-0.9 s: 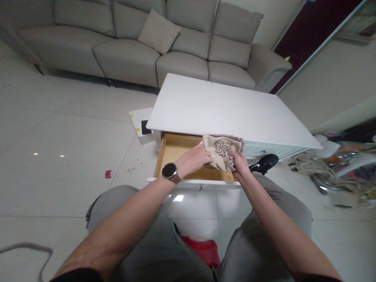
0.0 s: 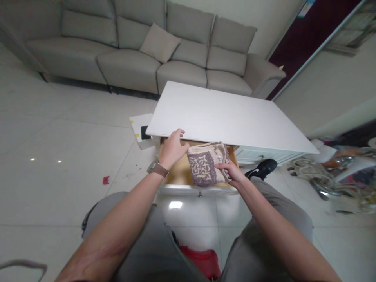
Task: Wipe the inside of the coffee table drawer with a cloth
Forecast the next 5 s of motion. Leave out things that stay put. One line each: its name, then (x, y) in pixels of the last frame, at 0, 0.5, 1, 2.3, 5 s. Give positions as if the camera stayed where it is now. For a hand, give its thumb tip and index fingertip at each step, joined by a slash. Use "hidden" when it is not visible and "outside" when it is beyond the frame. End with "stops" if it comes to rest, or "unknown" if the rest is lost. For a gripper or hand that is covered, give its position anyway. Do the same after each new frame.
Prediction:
brown and beige patterned cloth: (208, 164) (221, 143) (231, 127) stops
white-fronted wooden drawer: (195, 179) (195, 179) (201, 176) (203, 149) (199, 151)
left hand: (189, 146)/(189, 136) (194, 156)/(196, 154) (185, 193)/(193, 187) (188, 142)/(187, 135) unknown

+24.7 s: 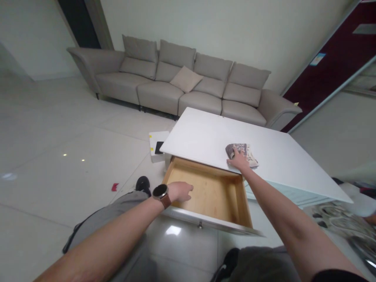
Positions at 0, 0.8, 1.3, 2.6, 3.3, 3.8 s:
brown and beige patterned cloth: (242, 155) (211, 179) (220, 188) (222, 194) (216, 186) (212, 183)
left hand: (189, 198)/(192, 192) (211, 184)/(212, 183) (209, 177)/(217, 176) (218, 188)/(225, 188) (211, 184)/(218, 182) (210, 182)/(217, 180)
right hand: (230, 160)/(234, 150) (214, 204)/(210, 185) (231, 176)/(231, 163) (229, 183)/(227, 175) (237, 181)/(239, 177) (226, 196)/(226, 192)

